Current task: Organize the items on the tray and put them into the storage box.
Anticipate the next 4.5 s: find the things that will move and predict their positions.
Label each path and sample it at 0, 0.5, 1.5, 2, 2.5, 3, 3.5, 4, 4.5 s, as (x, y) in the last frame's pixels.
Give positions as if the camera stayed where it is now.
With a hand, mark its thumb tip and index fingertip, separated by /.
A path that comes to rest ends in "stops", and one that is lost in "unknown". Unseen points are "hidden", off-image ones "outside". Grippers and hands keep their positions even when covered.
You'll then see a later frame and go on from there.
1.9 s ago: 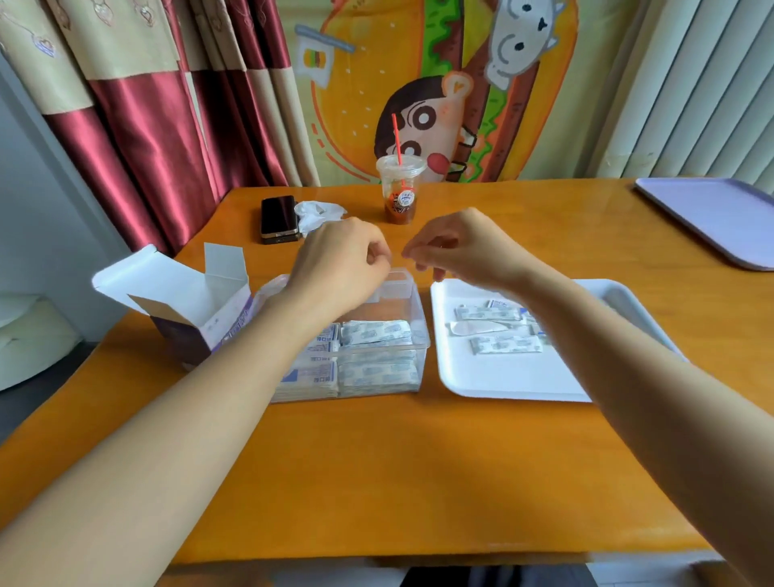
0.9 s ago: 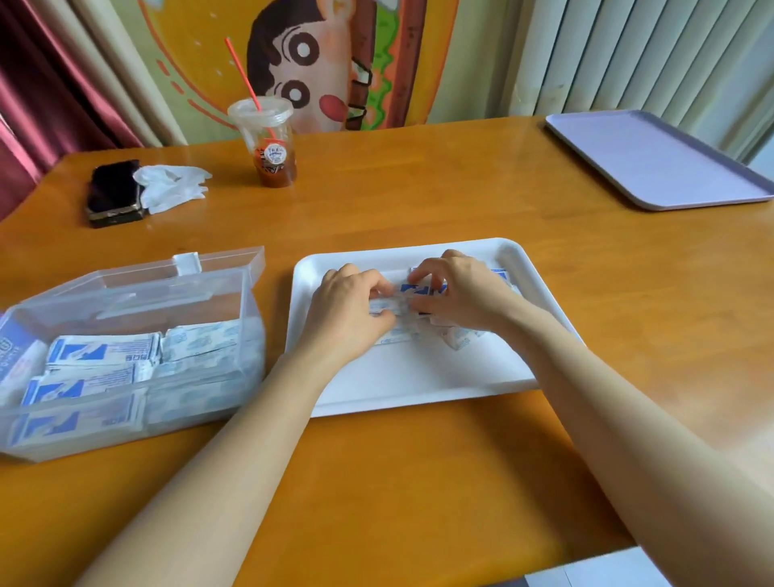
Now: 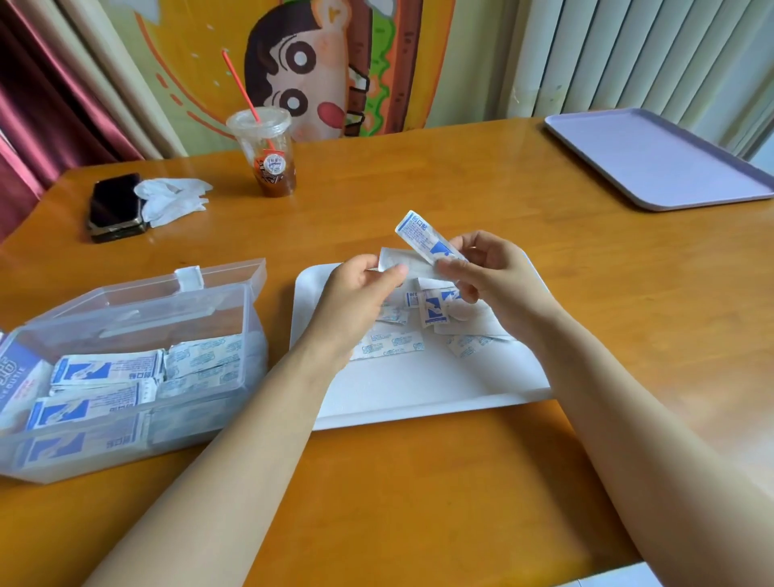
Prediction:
stack of blue-and-white bandages: (429, 241) (426, 246) (449, 248) (447, 243) (468, 230) (457, 250) (433, 267) (420, 282) (424, 293)
left hand: (400, 265)/(401, 266) (386, 286)/(399, 279) (448, 313)/(419, 280) (433, 272)/(425, 277) (437, 298)/(420, 277) (431, 298)/(416, 285) (394, 256)/(407, 257) (389, 279)/(404, 255) (407, 275)/(408, 280)
right hand: (440, 263)/(447, 255) (435, 265)/(449, 273) (461, 267)/(459, 261) (448, 264)/(451, 265) (477, 248)/(490, 222) (471, 271)/(460, 257) (454, 267)/(440, 260) (429, 283)/(418, 268) (431, 294)/(416, 282)

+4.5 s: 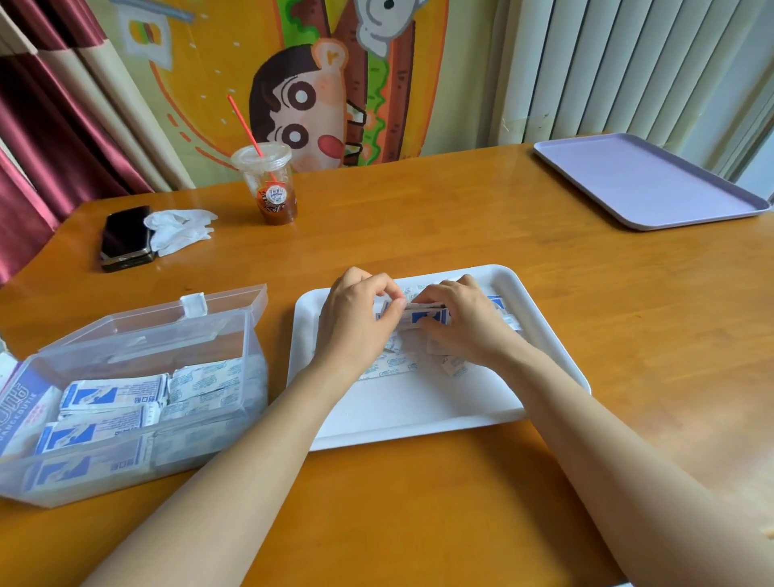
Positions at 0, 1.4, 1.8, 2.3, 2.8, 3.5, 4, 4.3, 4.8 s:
stack of blue-and-white bandages: (417, 315) (402, 315) (406, 308) (351, 288) (129, 345) (110, 388) (122, 395) (112, 393) (112, 393)
left hand: (401, 298)/(402, 302) (376, 307)/(387, 303) (369, 298)/(381, 312) (324, 270)/(341, 286) (105, 331)/(116, 344) (37, 372)/(61, 354) (98, 383)/(128, 371) (90, 390)/(109, 395) (325, 315)/(348, 295)
right hand: (425, 315)/(411, 304) (432, 307)/(414, 301) (435, 308)/(424, 301) (380, 281)/(373, 279) (170, 329)/(162, 321) (148, 367)/(147, 365) (154, 362)/(135, 375) (143, 376)/(148, 385) (364, 298)/(347, 304)

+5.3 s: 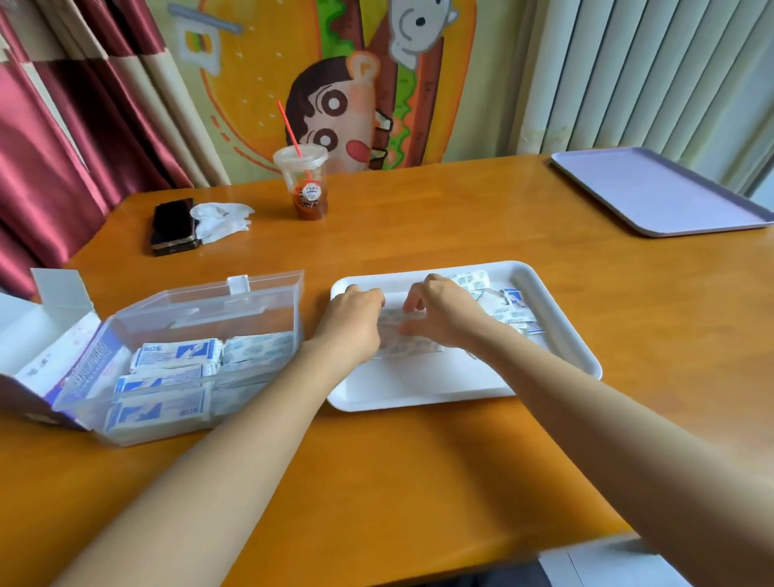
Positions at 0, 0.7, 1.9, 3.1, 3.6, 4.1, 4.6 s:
stack of pale green-printed bandages: (397, 322) (437, 284) (452, 290) (419, 346) (406, 346) (416, 340) (417, 321)
left hand: (368, 330)/(379, 303) (375, 330)/(371, 309) (398, 327)/(394, 306) (385, 330)/(390, 334) (386, 300)/(394, 294) (396, 339)/(399, 330) (401, 323)/(401, 323)
right hand: (401, 328)/(408, 309) (452, 297)/(450, 287) (466, 305)/(463, 296) (439, 344)/(437, 334) (427, 345)/(415, 322) (439, 348)/(438, 331) (462, 275)/(470, 273)

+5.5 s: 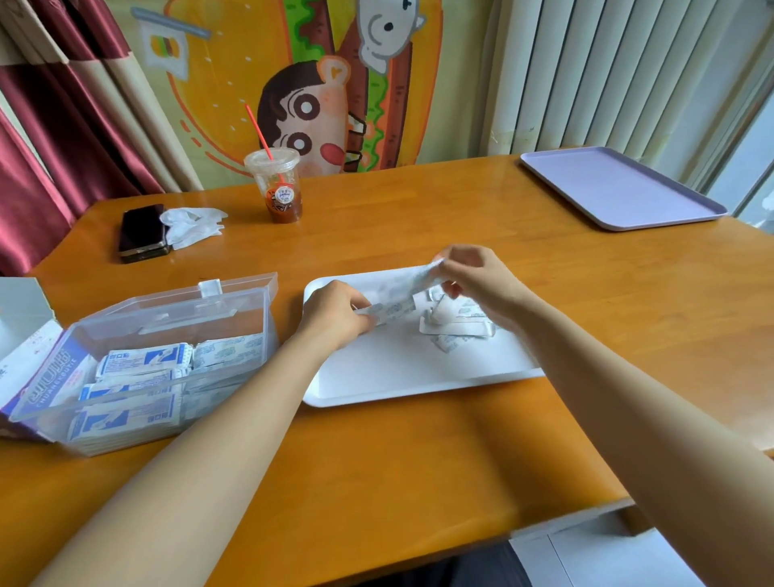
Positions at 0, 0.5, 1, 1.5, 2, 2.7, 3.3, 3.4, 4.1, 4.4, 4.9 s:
stack of pale green-printed bandages: (387, 310) (390, 333) (384, 339) (378, 304) (220, 320) (218, 351) (227, 349) stops
left hand: (373, 315)/(370, 314) (369, 319)/(358, 335) (374, 336)/(368, 320) (351, 289)/(353, 305) (217, 302)/(227, 311) (236, 339)/(243, 333) (221, 322)/(230, 324) (224, 317)/(232, 319) (243, 320)/(241, 324) (323, 269)/(324, 284) (437, 325)/(431, 312)
right hand: (435, 270)/(432, 275) (416, 324)/(417, 319) (407, 335)/(401, 325) (397, 298)/(393, 296) (260, 297)/(256, 295) (246, 302)/(237, 306) (255, 308)/(244, 312) (253, 309)/(244, 312) (252, 315)/(248, 311) (367, 284)/(356, 284) (455, 314)/(443, 305)

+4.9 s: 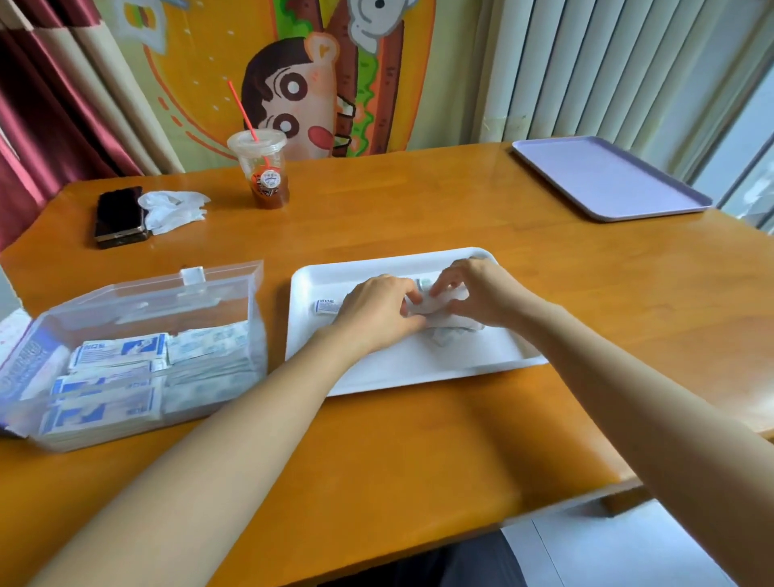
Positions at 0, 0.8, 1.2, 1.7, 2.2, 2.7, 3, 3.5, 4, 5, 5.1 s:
blue-and-white bandage: (435, 299) (419, 285) (369, 296) (378, 311) (342, 304) stops
small bunch of pale green-printed bandages: hidden hidden hidden (440, 299) (439, 300) (446, 279) (449, 279) (455, 251) (447, 260) (456, 248) (463, 247)
blue-and-white bandage: hidden hidden hidden hidden hidden (436, 301) (442, 298) (430, 289) (429, 279) hidden hidden
left hand: (428, 315)/(422, 302) (397, 276)/(397, 278) (332, 274)/(341, 269) (362, 300)/(361, 296) (422, 292)/(421, 286) (428, 289)/(426, 280) (435, 273)/(424, 276) (415, 291)/(427, 280) (408, 281)/(433, 270) (458, 325)/(452, 283) (460, 325)/(455, 284)
right hand: (445, 304)/(434, 294) (449, 276)/(442, 278) (421, 269)/(412, 272) (457, 305)/(449, 284) (457, 318)/(451, 297) (459, 306)/(459, 295) (453, 296)/(456, 289) (460, 274)/(457, 276) (459, 288)/(463, 286) (466, 266)/(463, 266) (473, 266)/(470, 266)

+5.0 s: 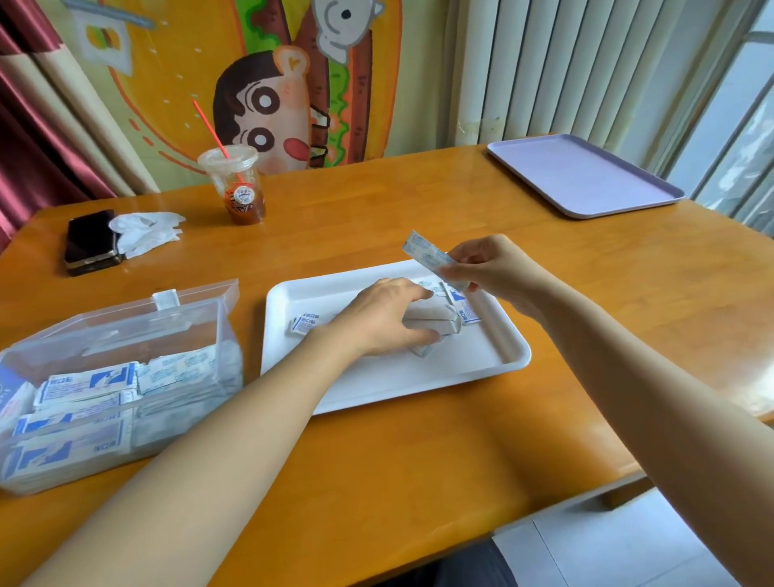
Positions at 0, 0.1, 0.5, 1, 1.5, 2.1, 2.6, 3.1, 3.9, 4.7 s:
small bunch of pale green-printed bandages: (431, 257) (437, 255) (444, 257) (446, 252) (431, 264) (351, 288) (349, 278) (444, 252) (442, 284) (433, 322)
blue-and-white bandage: (429, 311) (434, 310) (435, 306) (422, 286) (414, 302) (334, 308) (325, 319) stops
left hand: (437, 333)/(431, 291) (440, 334)/(433, 291) (421, 292)/(428, 294) (403, 289)/(409, 291) (410, 304)/(416, 295) (303, 309)/(310, 265) (333, 295)/(345, 261) (423, 315)/(422, 296) (415, 282)/(406, 297) (415, 289)/(419, 296)
right hand: (442, 273)/(439, 274) (449, 274)/(446, 273) (455, 275)/(452, 275) (457, 268)/(453, 273) (446, 281)/(441, 284) (370, 305)/(365, 308) (363, 302)/(367, 305) (459, 273)/(457, 270) (460, 290)/(454, 282) (462, 320)/(447, 307)

